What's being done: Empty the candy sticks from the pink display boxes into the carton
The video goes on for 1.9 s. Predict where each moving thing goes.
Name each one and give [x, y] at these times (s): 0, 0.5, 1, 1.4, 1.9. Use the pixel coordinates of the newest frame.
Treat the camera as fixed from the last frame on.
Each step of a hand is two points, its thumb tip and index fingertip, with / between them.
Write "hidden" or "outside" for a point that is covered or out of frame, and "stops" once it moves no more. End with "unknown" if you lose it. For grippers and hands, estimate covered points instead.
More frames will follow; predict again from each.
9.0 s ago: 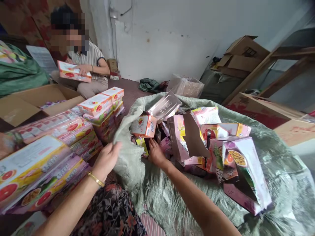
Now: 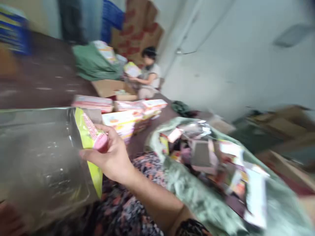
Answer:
green and white candy display box: [54, 161] [254, 132] hidden hidden hidden
right hand: [81, 152]/[96, 129] [235, 133]/[235, 126] [156, 143]/[154, 140] [125, 167]/[119, 159] [120, 175]/[117, 159]

